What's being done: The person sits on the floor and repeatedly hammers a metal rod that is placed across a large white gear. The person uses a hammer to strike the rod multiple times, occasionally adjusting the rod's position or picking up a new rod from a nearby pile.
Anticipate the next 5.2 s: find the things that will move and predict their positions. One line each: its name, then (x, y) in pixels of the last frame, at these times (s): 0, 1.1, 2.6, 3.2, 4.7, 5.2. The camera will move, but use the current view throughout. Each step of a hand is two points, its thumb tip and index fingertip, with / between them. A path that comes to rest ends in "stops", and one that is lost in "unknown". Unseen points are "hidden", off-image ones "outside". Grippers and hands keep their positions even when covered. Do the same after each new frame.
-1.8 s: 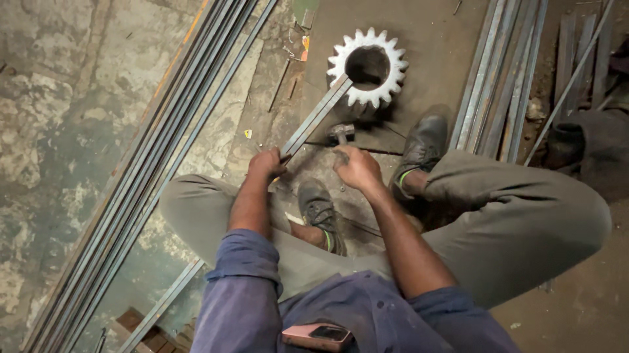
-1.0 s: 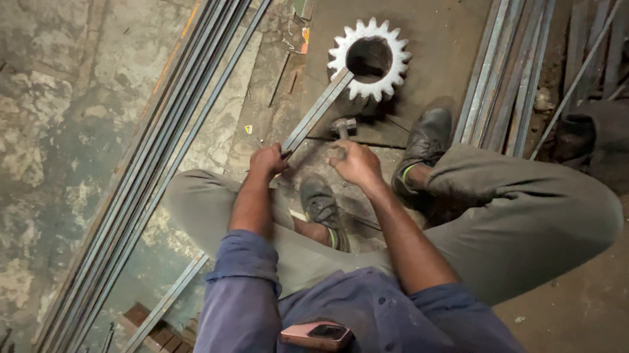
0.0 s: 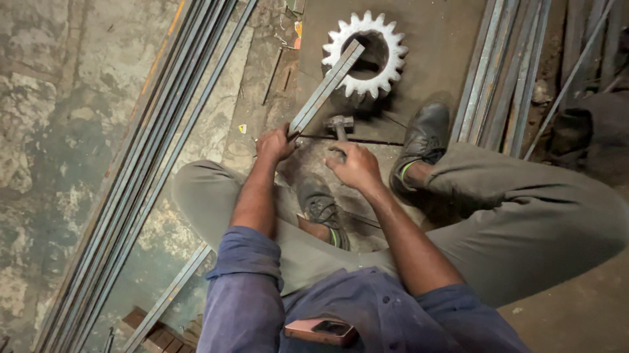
metal-handled hammer: (341, 132) (343, 154) (329, 150) stops
pair of long square steel rods: (300, 122) (304, 117) (276, 156) stops
left hand: (298, 145)/(287, 124) (301, 134)/(286, 124) (303, 77)/(296, 72) (296, 78)/(288, 76) (306, 77)/(301, 74) (296, 77)/(285, 75)
right hand: (326, 162)/(331, 148) (336, 184)/(336, 172) (322, 192)/(324, 180) stops

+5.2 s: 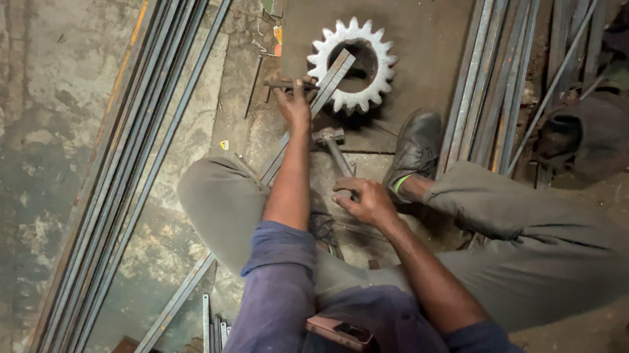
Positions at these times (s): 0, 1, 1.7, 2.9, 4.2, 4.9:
metal-handled hammer: (338, 157) (347, 173) (562, 163) (366, 117) (364, 122) (569, 134)
pair of long square steel rods: (275, 161) (277, 171) (330, 103) (276, 158) (275, 164) (279, 163)
dark steel punch: (291, 85) (315, 73) (320, 91) (296, 89) (299, 88) (329, 92)
left hand: (298, 81)/(286, 78) (325, 78)/(310, 67) (325, 98)/(327, 82) (305, 87)/(289, 80) (312, 86)/(306, 83) (332, 96)/(328, 89)
right hand: (337, 199)/(337, 186) (347, 175)/(346, 174) (558, 181)/(511, 148) (370, 141)/(376, 162) (371, 143)/(375, 160) (494, 151)/(465, 127)

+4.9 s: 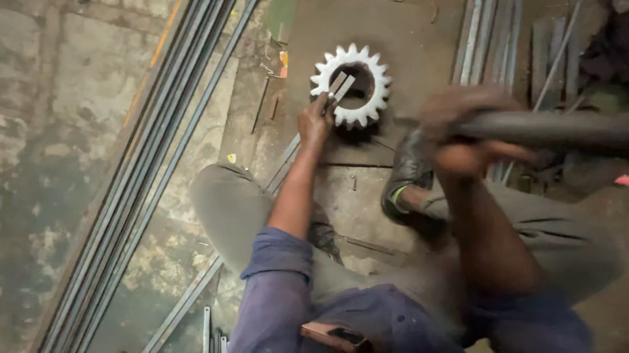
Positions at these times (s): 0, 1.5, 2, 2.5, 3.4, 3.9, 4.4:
metal-handled hammer: (541, 127) (368, 128) (372, 128) (368, 130) (364, 132) (366, 132) (372, 133)
pair of long square steel rods: (282, 167) (309, 132) (292, 143) (295, 143) (303, 125) (298, 137) (314, 113)
dark steel punch: (329, 100) hidden hidden hidden hidden (275, 103) (294, 91)
left hand: (333, 104)/(329, 97) (302, 153)/(292, 139) (290, 165)/(275, 148) (292, 164)/(278, 154) (302, 144)/(289, 133) (283, 98)/(274, 98) (302, 90)/(288, 88)
right hand: (476, 145)/(450, 125) (365, 149)/(376, 167) (367, 153)/(377, 165) (365, 158)/(376, 163) (364, 163)/(377, 161) (366, 164)/(377, 164) (370, 163)/(380, 167)

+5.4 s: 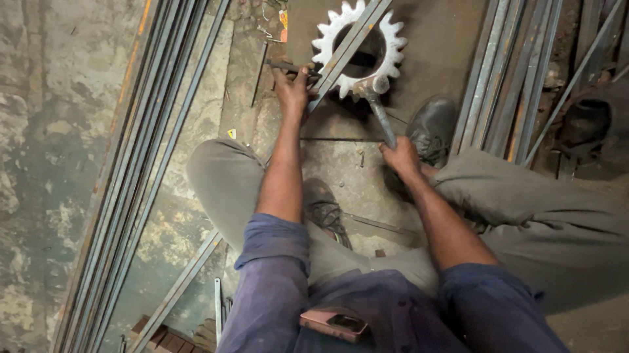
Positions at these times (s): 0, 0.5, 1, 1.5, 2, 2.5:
metal-handled hammer: (380, 116) (381, 114) (565, 109) (364, 101) (372, 105) (374, 110)
pair of long square steel rods: (314, 98) (321, 87) (276, 151) (302, 102) (274, 142) (274, 147)
dark steel punch: (293, 69) (299, 63) (314, 73) (276, 75) (294, 76) (295, 78)
left hand: (305, 68)/(289, 62) (312, 69)/(303, 64) (321, 77)/(316, 63) (287, 73)/(278, 71) (306, 77)/(290, 71) (305, 75)/(294, 70)
right hand: (379, 144)/(390, 149) (377, 128)/(383, 144) (443, 108)/(424, 106) (362, 122)/(377, 137) (371, 126)/(381, 144) (371, 128)/(381, 145)

